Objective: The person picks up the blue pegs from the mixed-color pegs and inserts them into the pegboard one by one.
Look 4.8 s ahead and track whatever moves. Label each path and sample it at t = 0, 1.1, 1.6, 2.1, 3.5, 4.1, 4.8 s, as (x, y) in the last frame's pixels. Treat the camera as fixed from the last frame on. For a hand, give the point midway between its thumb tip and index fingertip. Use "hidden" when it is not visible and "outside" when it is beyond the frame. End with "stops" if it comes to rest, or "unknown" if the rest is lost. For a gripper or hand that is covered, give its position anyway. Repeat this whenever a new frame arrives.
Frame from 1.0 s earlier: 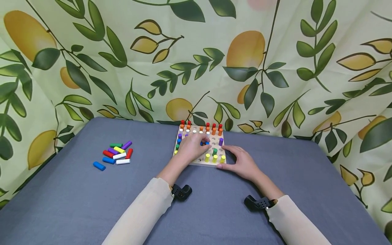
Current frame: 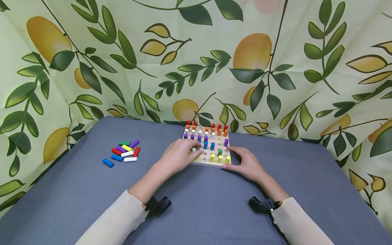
blue peg: (108, 163) (109, 163) (109, 164) (109, 164) (105, 166) (107, 167) (123, 155)
left hand: (204, 150) (115, 162) (109, 167) (109, 166) (104, 162) (105, 162) (126, 151)

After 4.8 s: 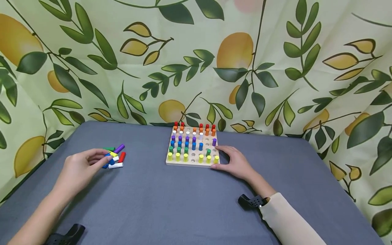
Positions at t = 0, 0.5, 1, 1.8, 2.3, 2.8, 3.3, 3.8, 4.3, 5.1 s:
blue peg: (107, 161) (159, 145) (191, 136) (207, 138) (209, 143) (208, 144) stops
left hand: (109, 157) (160, 144) (193, 134) (211, 137) (213, 141) (212, 143) (211, 145) (210, 146) (204, 139) (153, 147)

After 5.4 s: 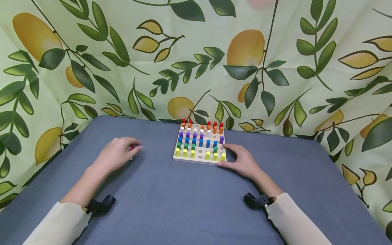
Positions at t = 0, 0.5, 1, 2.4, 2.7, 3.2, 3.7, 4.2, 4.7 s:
blue peg: (112, 157) (112, 157) (112, 157) (113, 159) (117, 156) (129, 153) (153, 148) (181, 145) (204, 139)
left hand: (141, 147) (119, 155) (109, 160) (118, 160) (120, 157) (133, 151) (156, 148) (185, 144) (208, 138)

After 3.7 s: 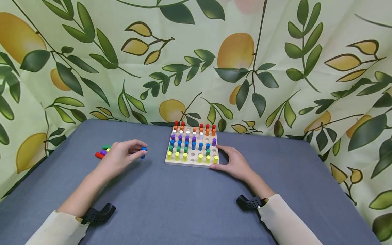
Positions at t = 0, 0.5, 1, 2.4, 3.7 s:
blue peg: (143, 152) (173, 148) (196, 142) (214, 146) hidden
left hand: (147, 152) (177, 147) (200, 141) (217, 143) unknown

